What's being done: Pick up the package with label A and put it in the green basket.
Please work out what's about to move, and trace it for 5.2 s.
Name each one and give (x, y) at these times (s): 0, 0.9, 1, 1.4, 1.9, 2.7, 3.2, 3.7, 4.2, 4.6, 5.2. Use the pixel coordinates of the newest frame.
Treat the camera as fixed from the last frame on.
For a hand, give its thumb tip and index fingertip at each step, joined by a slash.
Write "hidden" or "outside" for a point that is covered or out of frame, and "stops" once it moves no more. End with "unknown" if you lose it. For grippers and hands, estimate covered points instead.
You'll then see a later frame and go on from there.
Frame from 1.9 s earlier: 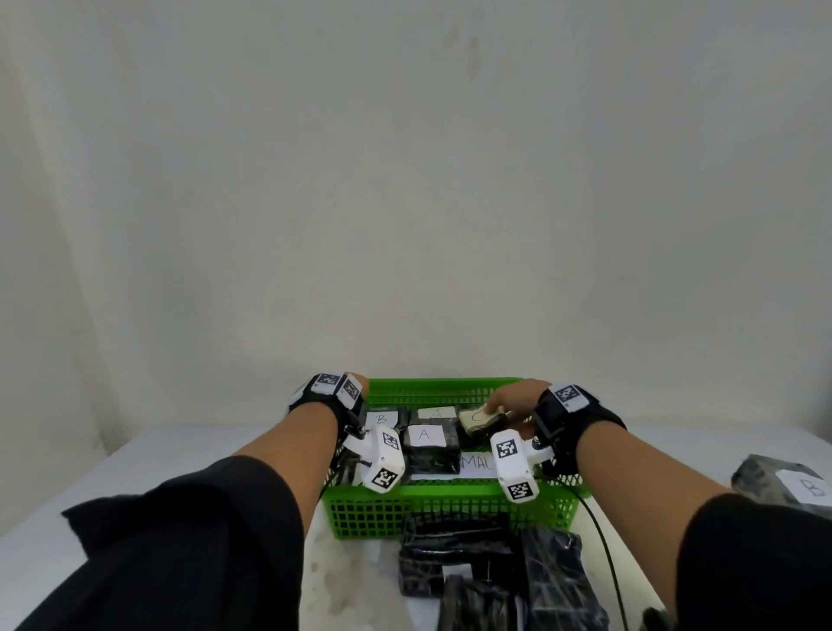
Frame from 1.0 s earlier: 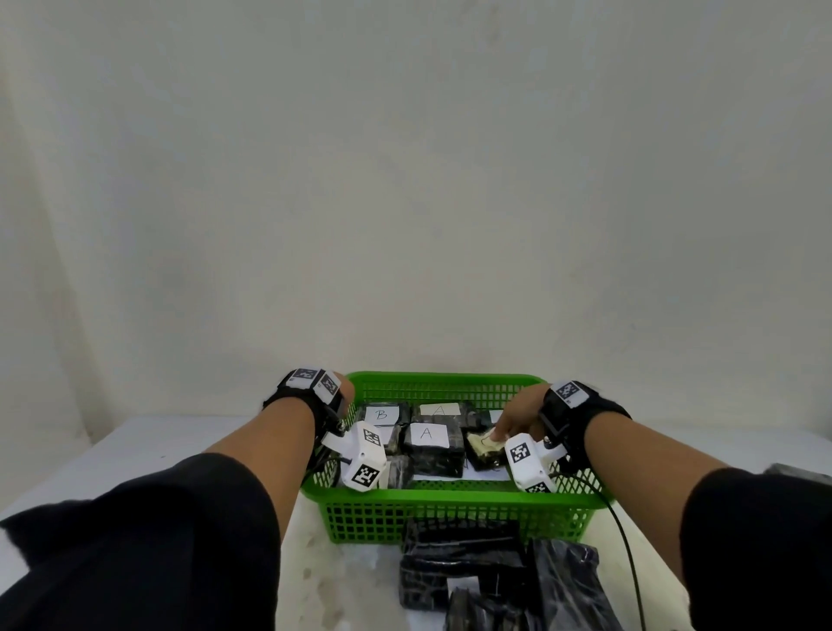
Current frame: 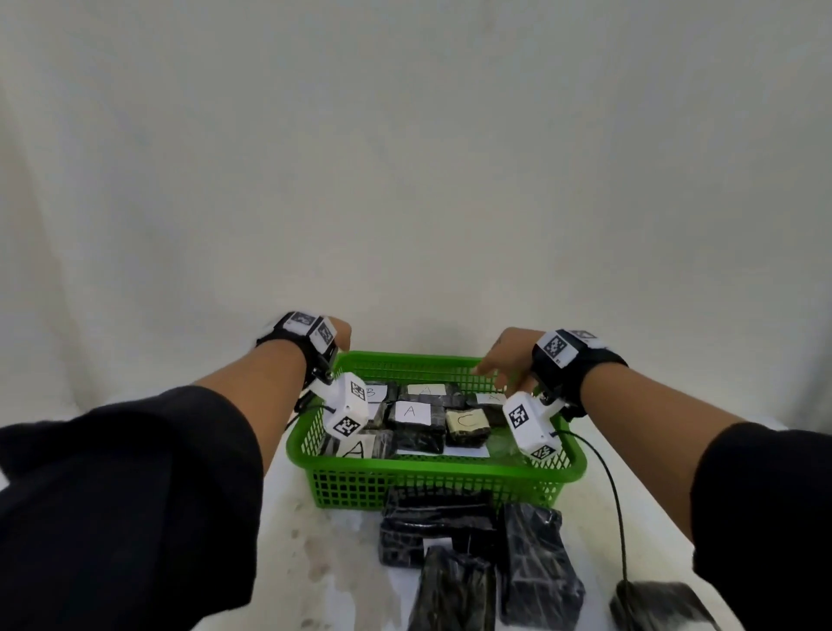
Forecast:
black wrapped package with red A label: (455, 592) (455, 592) (455, 592) (446, 573) (449, 573) (390, 466) (388, 468) (384, 476) (385, 472) (380, 447) (390, 464)
left hand: (339, 344)/(335, 338) (427, 503)/(430, 422) (418, 559)/(438, 461) outside/(458, 564) outside/(451, 560) (364, 525)/(372, 465) (354, 519)/(374, 478) (357, 529)/(368, 477) (352, 554)/(360, 473) (363, 593)/(337, 452) (349, 513)/(363, 469)
right hand: (475, 373)/(491, 378) (427, 531)/(450, 397) (430, 600)/(449, 434) outside/(460, 549) outside/(458, 583) (371, 508)/(403, 455) (374, 513)/(394, 490) (372, 534)/(391, 495) (363, 571)/(385, 473) (370, 516)/(388, 489) (386, 523)/(399, 484)

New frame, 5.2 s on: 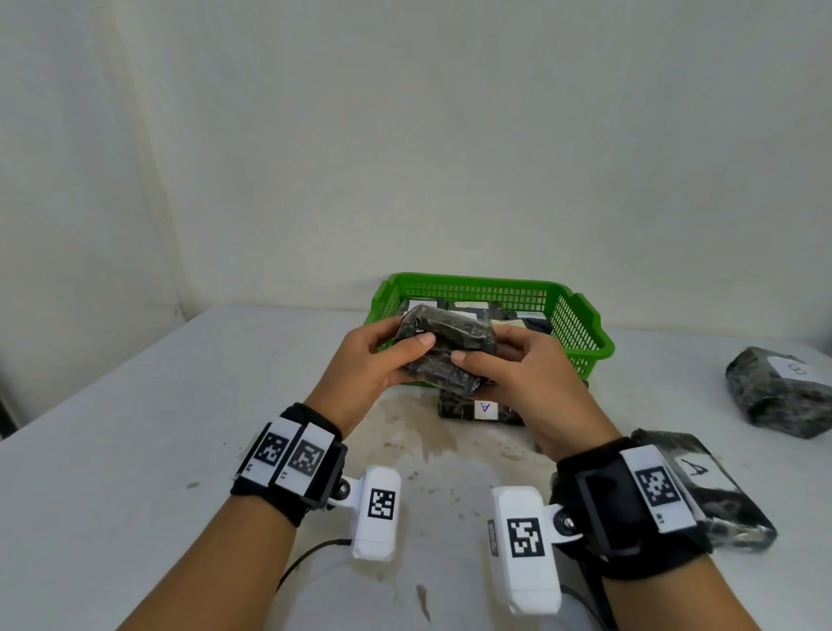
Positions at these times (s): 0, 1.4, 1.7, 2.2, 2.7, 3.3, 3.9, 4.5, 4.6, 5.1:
left hand: (428, 343)/(434, 324) (426, 360)/(426, 318) (431, 346)/(437, 332) (425, 340)/(428, 322) (431, 354)/(432, 330) (442, 384)/(435, 317) (429, 350)/(433, 325) (434, 379)/(429, 323) (439, 381)/(431, 319) (435, 350)/(430, 320)
right hand: (453, 356)/(461, 336) (469, 328)/(452, 346) (457, 339)/(462, 333) (443, 362)/(451, 339) (446, 349)/(457, 333) (465, 339)/(460, 341) (455, 349)/(466, 321) (465, 333)/(466, 326) (465, 336)/(471, 325) (466, 330)/(470, 319)

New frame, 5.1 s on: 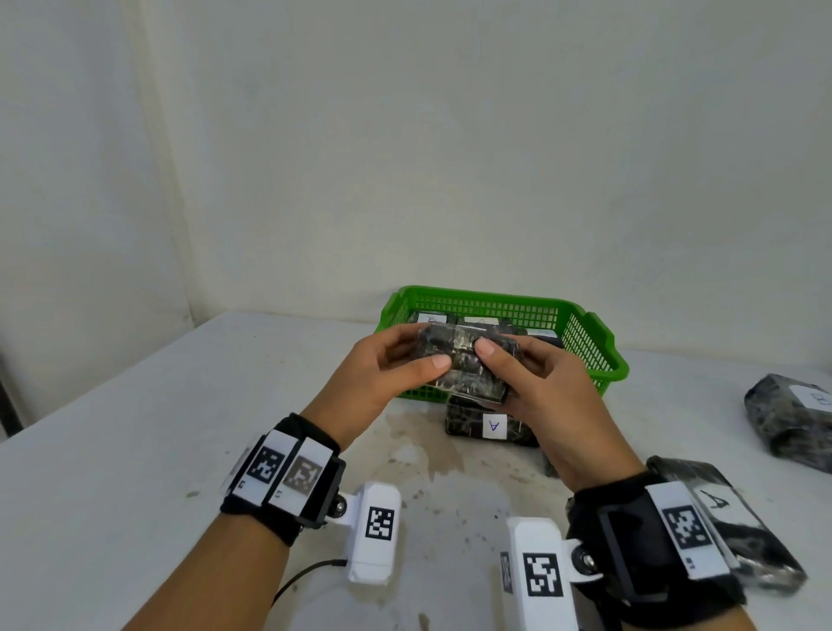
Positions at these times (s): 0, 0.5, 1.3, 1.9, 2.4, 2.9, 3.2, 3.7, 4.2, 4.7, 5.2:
black wrapped package with red A label: (465, 360) (455, 350) (462, 361) (459, 366) (457, 358) (450, 330) (462, 351) (470, 341) (509, 323) (491, 342) (483, 350)
left hand: (446, 364)/(440, 334) (447, 366)/(432, 318) (442, 359)/(454, 336) (442, 354)/(453, 340) (439, 340)/(450, 335) (413, 303)/(446, 319) (435, 318)/(443, 298) (429, 312)/(446, 314) (398, 303)/(398, 304) (398, 310)/(399, 316) (391, 315)/(389, 322)
right hand: (478, 346)/(482, 335) (462, 364)/(474, 340) (464, 350)/(468, 339) (456, 364)/(458, 348) (446, 381)/(463, 333) (471, 352)/(477, 323) (497, 331)/(481, 333) (491, 328)/(498, 332) (519, 309)/(522, 326) (499, 335)/(519, 348) (492, 347)/(516, 357)

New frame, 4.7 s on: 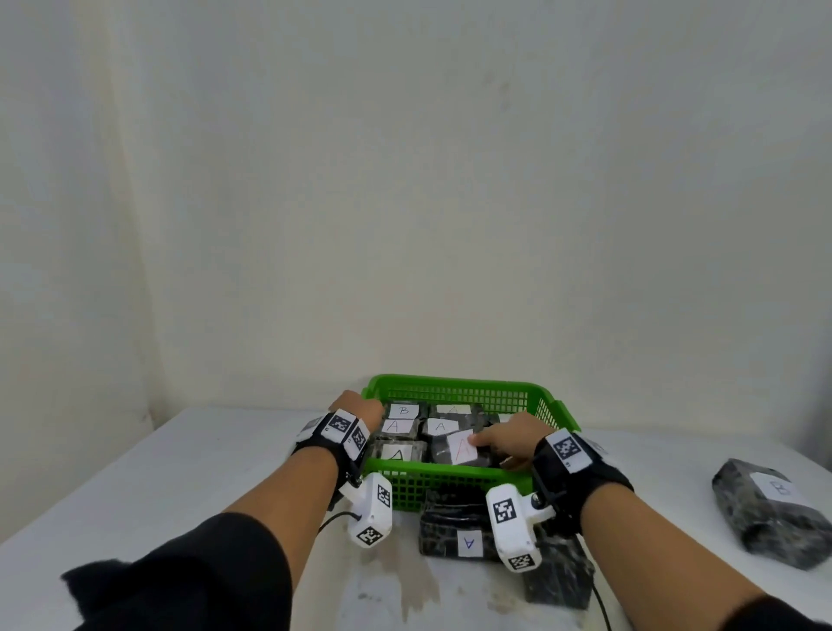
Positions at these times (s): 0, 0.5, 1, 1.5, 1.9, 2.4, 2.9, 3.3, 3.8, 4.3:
long black wrapped package with A label: outside outside outside outside outside outside outside (535, 560) (463, 472) (460, 483)
left hand: (368, 410)/(369, 419) (361, 415)/(359, 419) (353, 425)/(356, 432) (381, 397)/(363, 371) (470, 461)/(466, 405) outside/(596, 612) outside outside/(554, 585) (449, 497)/(450, 475) (447, 510)/(441, 469)
right hand: (470, 436)/(490, 448) (463, 447)/(488, 458) (459, 450)/(488, 458) (495, 414)/(522, 381) (512, 482)/(549, 408) outside/(579, 564) outside outside/(601, 599) (506, 515)/(515, 491) (480, 508)/(486, 489)

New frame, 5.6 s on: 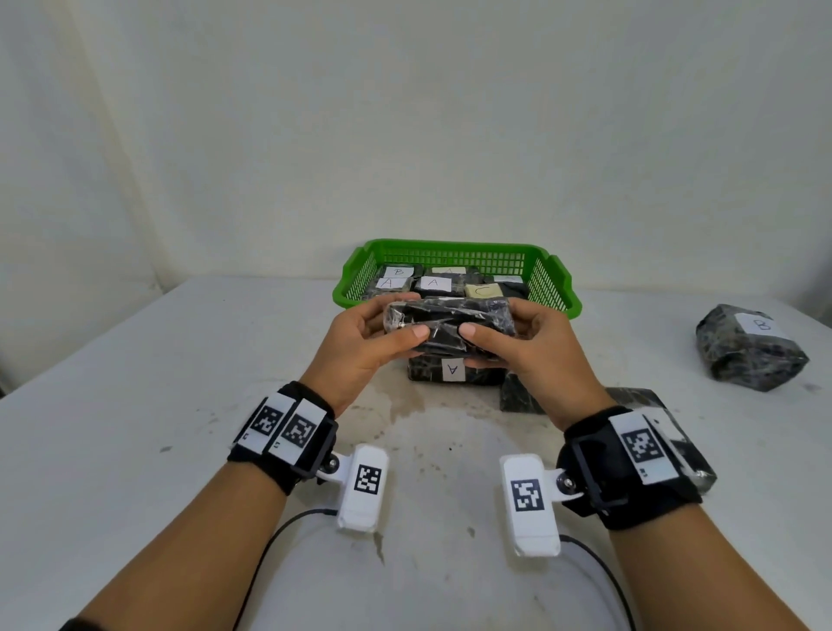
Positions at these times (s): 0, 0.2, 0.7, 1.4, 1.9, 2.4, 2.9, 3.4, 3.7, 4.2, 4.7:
left hand: (425, 333)/(418, 302) (426, 335)/(420, 298) (436, 333)/(431, 314) (425, 328)/(426, 313) (420, 331)/(424, 312) (425, 349)/(418, 293) (434, 337)/(432, 304) (429, 331)/(427, 304) (430, 333)/(425, 297) (434, 324)/(429, 293) (414, 326)/(423, 306)
right hand: (467, 330)/(472, 314) (468, 329)/(472, 310) (479, 321)/(477, 315) (465, 336)/(472, 318) (475, 334)/(479, 309) (478, 314)/(478, 302) (470, 325)/(475, 309) (470, 339)/(476, 299) (471, 332)/(478, 298) (480, 323)/(474, 314) (470, 333)/(470, 322)

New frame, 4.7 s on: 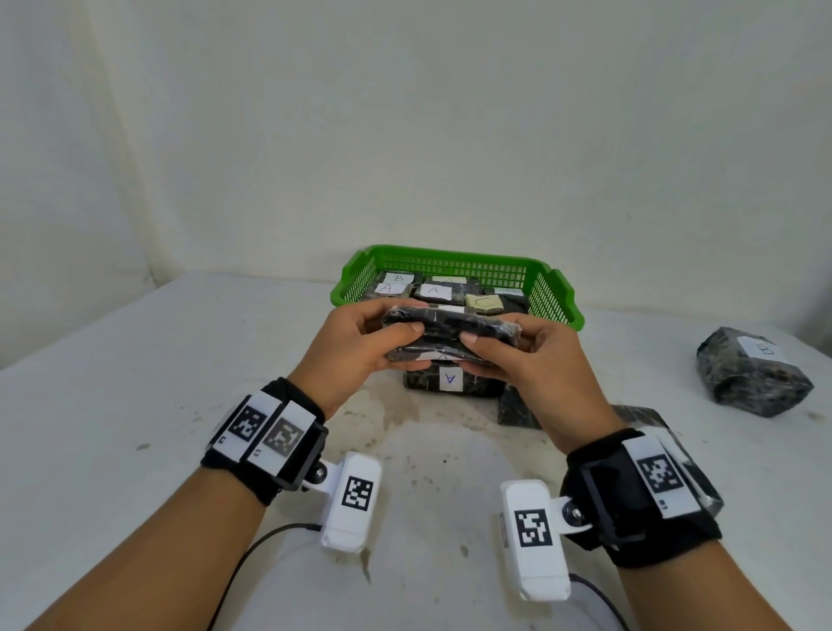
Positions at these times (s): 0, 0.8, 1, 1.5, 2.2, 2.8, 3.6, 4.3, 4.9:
long black wrapped package with A label: (450, 334) (455, 308) (456, 308) (457, 327) (451, 341) (457, 344) (451, 328) (443, 345) (438, 335)
left hand: (414, 330)/(424, 310) (417, 340)/(424, 299) (426, 343)/(427, 299) (437, 319)/(439, 292) (434, 340)/(440, 301) (454, 379)/(445, 288) (442, 351)/(445, 287) (446, 339)/(453, 316) (429, 316)/(451, 316)
right hand: (472, 340)/(472, 329) (497, 317)/(490, 274) (510, 291)/(468, 288) (473, 334)/(466, 299) (456, 367)/(453, 314) (473, 324)/(451, 331) (473, 313)/(437, 325) (452, 334)/(451, 312) (450, 344)/(448, 317)

